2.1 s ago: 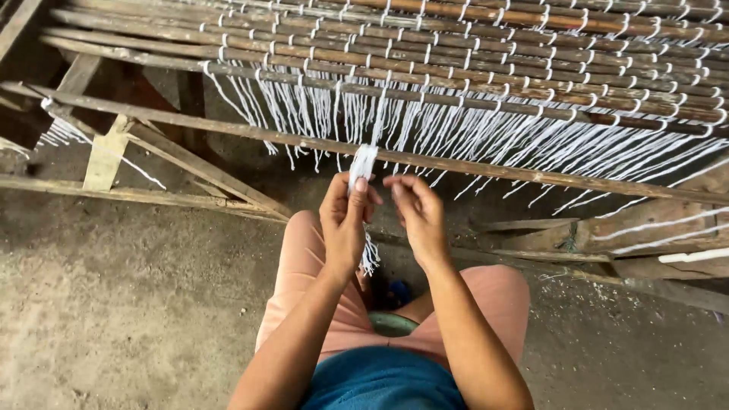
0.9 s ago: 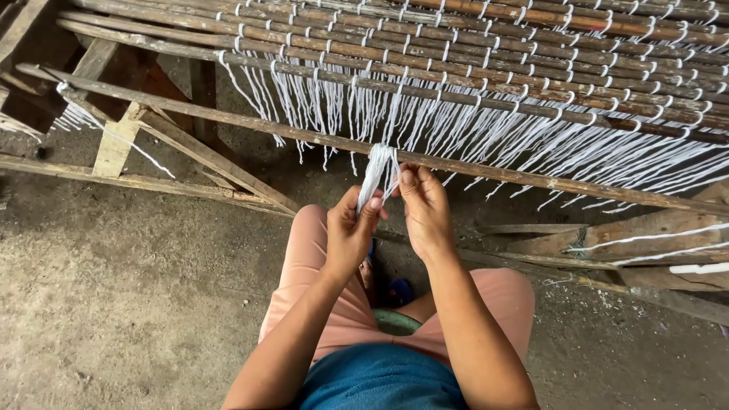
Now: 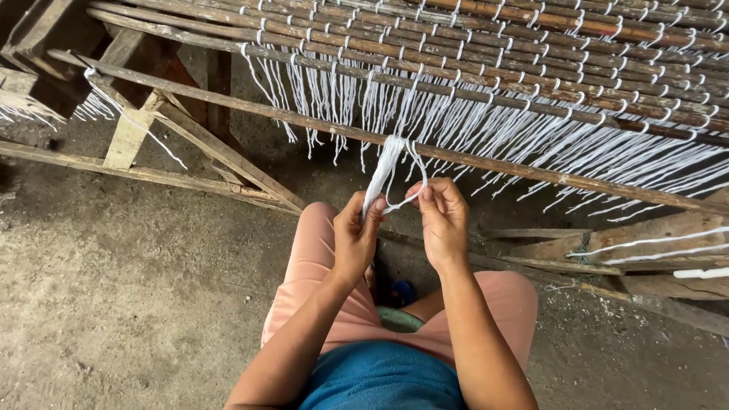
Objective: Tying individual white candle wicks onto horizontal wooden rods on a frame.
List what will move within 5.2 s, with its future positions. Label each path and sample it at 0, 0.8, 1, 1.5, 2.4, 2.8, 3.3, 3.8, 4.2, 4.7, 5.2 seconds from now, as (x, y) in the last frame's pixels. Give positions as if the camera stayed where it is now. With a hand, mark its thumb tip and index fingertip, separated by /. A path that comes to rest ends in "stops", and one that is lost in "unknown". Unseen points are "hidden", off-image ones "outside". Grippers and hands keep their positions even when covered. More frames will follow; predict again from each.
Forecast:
bundle of white wicks: (383, 171) (383, 183) (383, 181) (378, 180) (356, 175) (390, 180) (387, 165) (388, 165) (378, 162) stops
left hand: (377, 200)/(383, 207) (388, 218)/(392, 224) (387, 217)/(391, 224) (377, 214)/(390, 209) (369, 203)/(376, 202) (410, 197)/(405, 176) (388, 179)/(393, 175) (386, 178)/(389, 174) (376, 172)/(377, 170) (373, 175)/(368, 175) (371, 171)/(372, 170)
right hand: (425, 187)/(416, 189) (425, 198)/(424, 199) (439, 170)/(447, 175) (440, 171)/(419, 174) (655, 211)/(625, 224) (453, 241)/(450, 252) (395, 168)/(395, 163) (389, 172)/(390, 165) (455, 163)/(456, 163) (604, 205)/(572, 208) (541, 214)/(510, 210)

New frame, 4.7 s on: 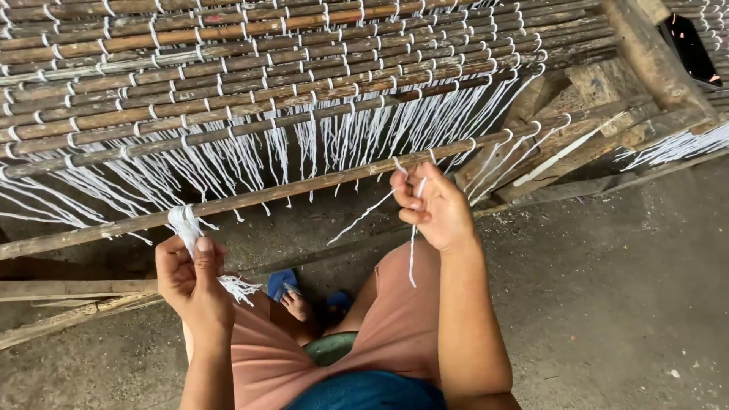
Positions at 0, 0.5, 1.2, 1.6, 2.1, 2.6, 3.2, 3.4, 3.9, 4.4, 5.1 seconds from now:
bundle of white wicks: (188, 231) (198, 228) (188, 231) (199, 227) (193, 236) (198, 235) (202, 230) (204, 231) (198, 233) (192, 233) (192, 234)
left hand: (201, 243)/(199, 243) (197, 238)/(202, 235) (192, 240)/(198, 234) (204, 240)/(208, 235) (205, 244)/(210, 240) (208, 246)/(210, 240) (201, 250)/(214, 244) (197, 254)/(212, 247) (197, 253)/(211, 242) (193, 257)/(207, 248) (194, 250)/(209, 244)
right hand: (423, 168)/(404, 180) (393, 189)/(370, 196) (232, 213)/(227, 208) (263, 203)/(261, 203) (340, 190)/(331, 195) (371, 173)/(351, 186) (314, 249)/(320, 258) (262, 280)/(260, 286) (236, 223)/(237, 218) (236, 213)/(232, 211) (292, 193)/(261, 211)

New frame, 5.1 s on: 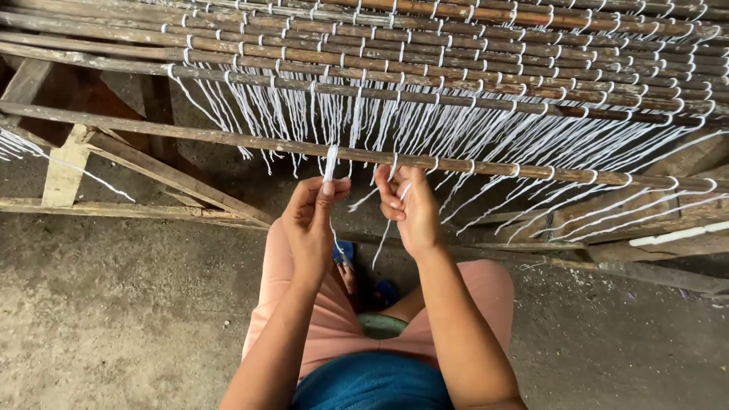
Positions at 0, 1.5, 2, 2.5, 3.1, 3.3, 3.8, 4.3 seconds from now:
bundle of white wicks: (330, 167) (276, 161) (277, 161) (278, 160) (225, 147) (221, 148) (217, 149) (204, 142)
left hand: (328, 181)/(339, 181) (269, 178)/(275, 178) (270, 180)/(278, 179) (271, 180)/(277, 182) (211, 168)/(219, 167) (210, 173)/(221, 170) (200, 169)/(213, 165) (188, 155)/(201, 155)
right hand: (417, 163)/(381, 171) (286, 161)/(289, 157) (339, 160)/(312, 168) (342, 171)/(311, 189) (292, 262)/(291, 266) (250, 162)/(240, 162) (250, 149)/(248, 151) (271, 163)/(267, 167)

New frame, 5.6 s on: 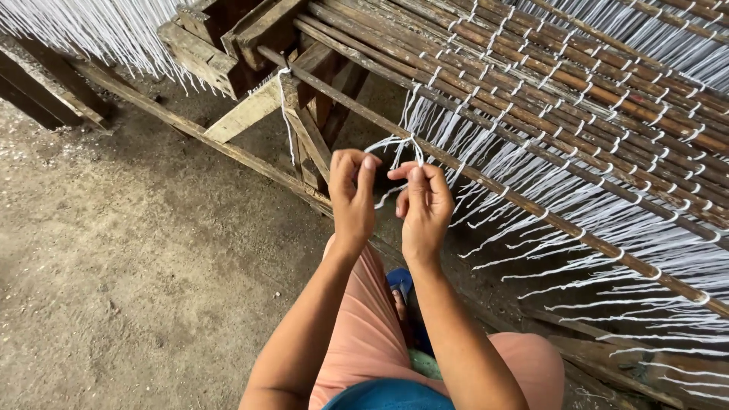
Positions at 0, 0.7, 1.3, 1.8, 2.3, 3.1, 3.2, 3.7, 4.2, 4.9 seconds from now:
brown wooden rod: (515, 198) (515, 198) (515, 198) (534, 197) (554, 196) stops
thin wooden rod: (632, 56) (632, 56) (632, 56) (632, 56) (632, 56) hidden hidden hidden (534, 205) (543, 270)
bundle of white wicks: hidden hidden hidden (724, 93) (724, 93) outside outside outside (677, 308) (526, 285)
left hand: (373, 159)/(380, 166) (368, 144)/(374, 153) (370, 152)/(373, 156) unknown
right hand: (412, 169)/(397, 170) (426, 181)/(410, 180) (397, 277)/(390, 270) outside outside outside outside unknown

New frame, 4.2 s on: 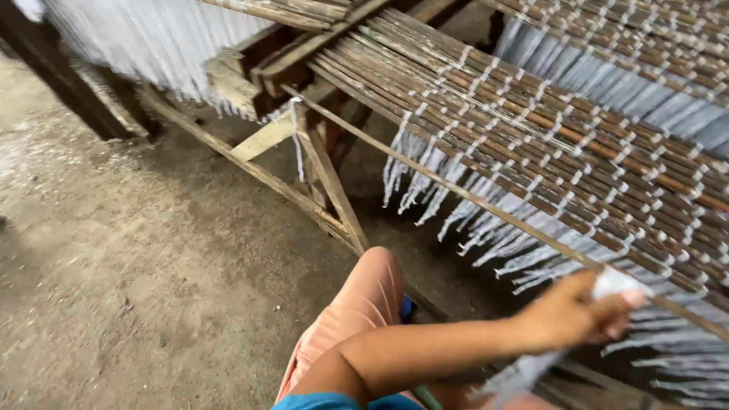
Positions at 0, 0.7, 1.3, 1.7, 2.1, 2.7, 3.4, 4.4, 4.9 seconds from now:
thin wooden rod: (513, 221) (535, 287) (524, 278) stops
bundle of white wicks: (604, 296) (501, 292) (516, 304) (516, 297) (504, 278) (479, 269) (476, 270) (514, 284) (513, 283)
left hand: (635, 295)/(607, 330) (523, 293)/(510, 297) (535, 295)/(532, 297) (524, 297)/(524, 296) (509, 282)/(508, 276) (493, 280)/(490, 278) (489, 286)/(493, 284) (517, 289)/(518, 287) (512, 289)/(516, 296)
right hand: (678, 251)/(666, 239) (662, 365)/(668, 355) (543, 300)/(544, 292) (536, 310)/(538, 294) (566, 307)/(559, 304) (704, 404)/(687, 394) outside (535, 286)/(535, 290) (521, 291)/(525, 289)

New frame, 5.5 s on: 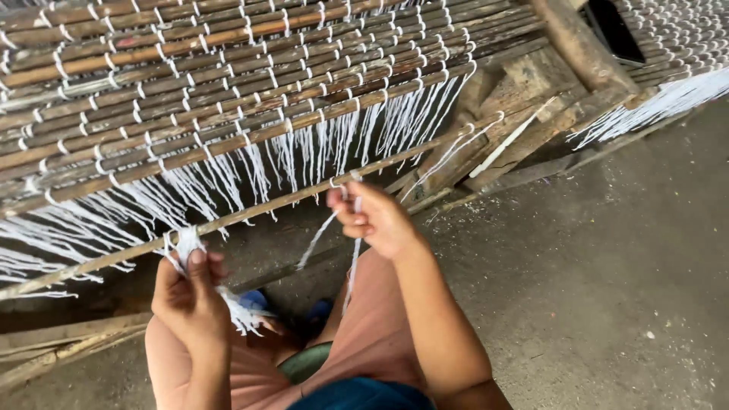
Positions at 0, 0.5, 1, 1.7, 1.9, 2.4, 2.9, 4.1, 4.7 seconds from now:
bundle of white wicks: (189, 251) (186, 250) (207, 248) (189, 249) (193, 246) (192, 251) (204, 255) (224, 255) (224, 249)
left hand: (199, 253)/(207, 252) (198, 256)/(202, 251) (205, 252)/(209, 246) (185, 256)/(204, 254) (193, 257)/(215, 251) (197, 259)/(210, 258) (233, 263)/(219, 250) (264, 275)/(258, 274) (270, 278)/(253, 283)
right hand: (345, 185)/(328, 194) (427, 149)/(408, 165) (290, 268)/(288, 263) (265, 214)/(261, 217) (251, 226)/(242, 220) (237, 223)/(223, 220) (274, 275)/(266, 275) (266, 281)/(282, 301) (232, 224)/(224, 194)

